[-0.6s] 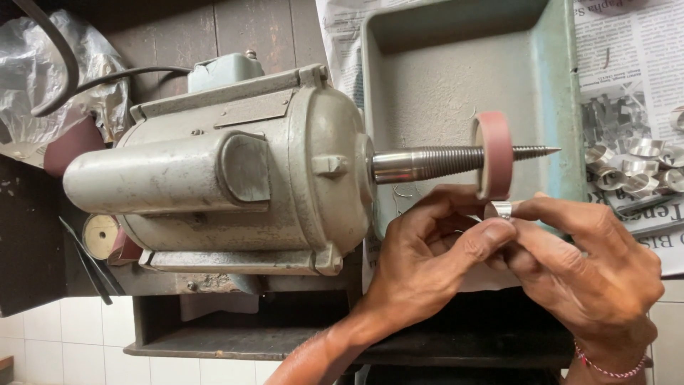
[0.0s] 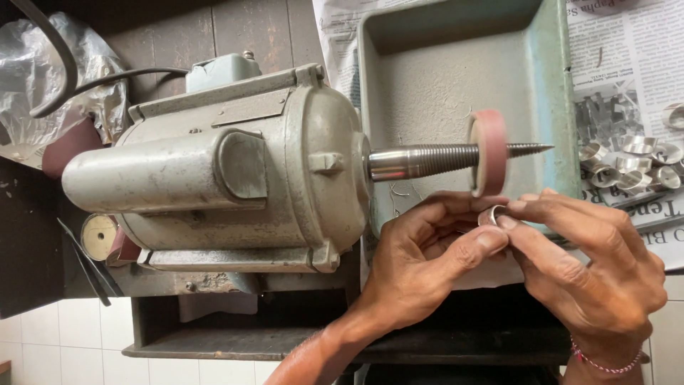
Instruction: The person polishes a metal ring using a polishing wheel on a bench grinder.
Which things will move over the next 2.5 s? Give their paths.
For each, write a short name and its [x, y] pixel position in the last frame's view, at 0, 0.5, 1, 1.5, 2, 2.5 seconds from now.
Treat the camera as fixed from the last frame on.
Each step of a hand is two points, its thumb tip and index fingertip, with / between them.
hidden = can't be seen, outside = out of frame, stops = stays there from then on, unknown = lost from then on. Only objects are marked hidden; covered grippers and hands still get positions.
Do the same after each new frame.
left hand: [495, 239]/[497, 206] [500, 236]/[498, 205] [499, 227]/[490, 202] [493, 212]/[496, 196] [492, 206]/[502, 189] [499, 245]/[499, 208]
right hand: [504, 219]/[504, 220] [526, 215]/[509, 215] [524, 205]/[506, 207] [517, 200]/[509, 197] [505, 192]/[512, 191] [528, 224]/[514, 226]

